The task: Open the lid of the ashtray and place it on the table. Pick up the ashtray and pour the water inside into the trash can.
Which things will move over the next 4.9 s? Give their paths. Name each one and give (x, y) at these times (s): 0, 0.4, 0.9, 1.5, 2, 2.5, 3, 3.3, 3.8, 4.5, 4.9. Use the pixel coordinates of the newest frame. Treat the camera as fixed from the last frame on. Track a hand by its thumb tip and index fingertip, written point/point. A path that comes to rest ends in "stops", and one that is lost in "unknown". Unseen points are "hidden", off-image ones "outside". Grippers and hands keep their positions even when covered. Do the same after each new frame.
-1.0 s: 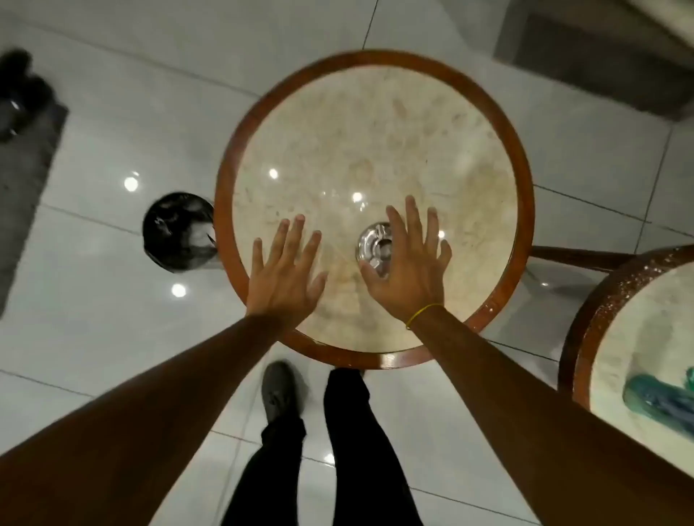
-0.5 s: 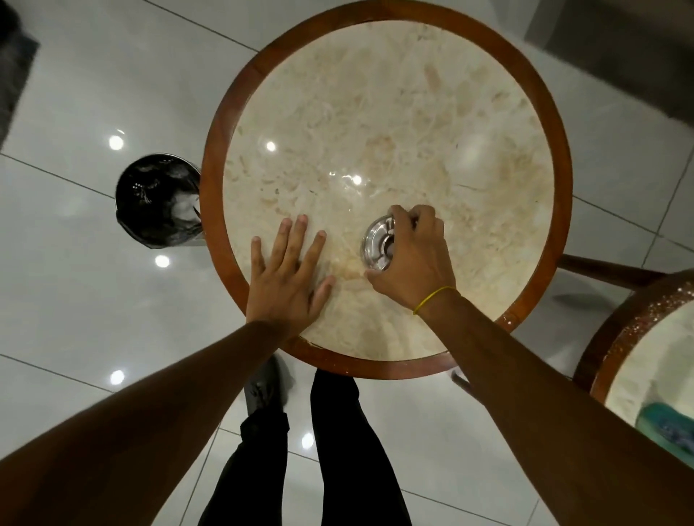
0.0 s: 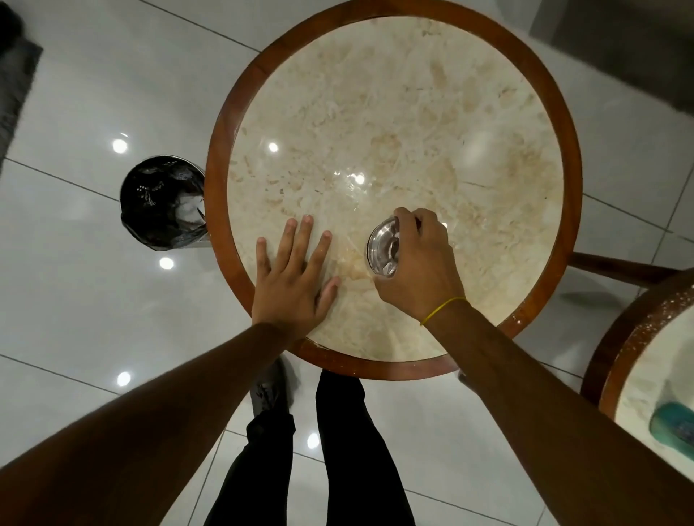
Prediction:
metal ring-shaped ashtray lid: (397, 246) (471, 247) (487, 253) stops
round metal ashtray bowl: hidden (398, 250) (398, 250) (392, 246) (267, 159) (102, 171) (86, 182) (84, 183) (81, 183) (93, 191) (104, 194)
right hand: (378, 277)/(398, 215) (443, 273)/(491, 213) (457, 275)/(501, 226) (418, 264)/(421, 247) (292, 169)/(283, 140) (111, 167)/(95, 150) (103, 181)/(85, 169) (98, 181)/(85, 171) (96, 179)/(80, 170) (110, 185)/(90, 177) (122, 189)/(103, 182)

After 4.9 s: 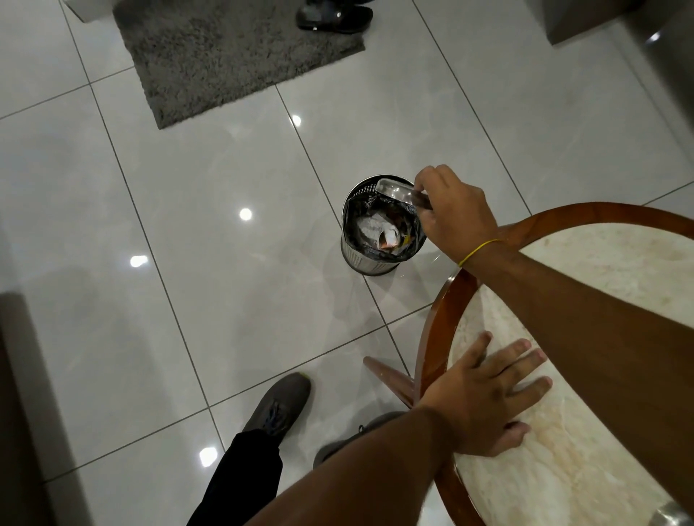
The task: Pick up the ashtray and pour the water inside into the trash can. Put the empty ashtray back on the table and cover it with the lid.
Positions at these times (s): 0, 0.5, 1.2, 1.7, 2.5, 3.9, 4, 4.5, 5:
metal ring-shaped ashtray lid: (672, 517) (672, 517) (672, 517) (672, 517) (672, 517) (672, 517) outside (679, 511) (615, 454)
round metal ashtray bowl: (404, 194) (401, 192) (403, 194) (402, 196) (543, 228) (618, 460) (618, 460) (618, 460) hidden
left hand: (512, 418)/(525, 370) (513, 418)/(526, 370) (515, 421)/(527, 373) (515, 421)/(526, 373) (530, 423)/(543, 374) (528, 424)/(540, 369) (531, 426)/(539, 369) (523, 420)/(537, 367) (517, 417)/(533, 366)
right hand: (427, 204)/(423, 190) (427, 206)/(413, 169) (428, 206)/(413, 156) (431, 206)/(422, 184) (551, 258)/(579, 247) outside outside (662, 513)/outside (606, 467)/(667, 439)

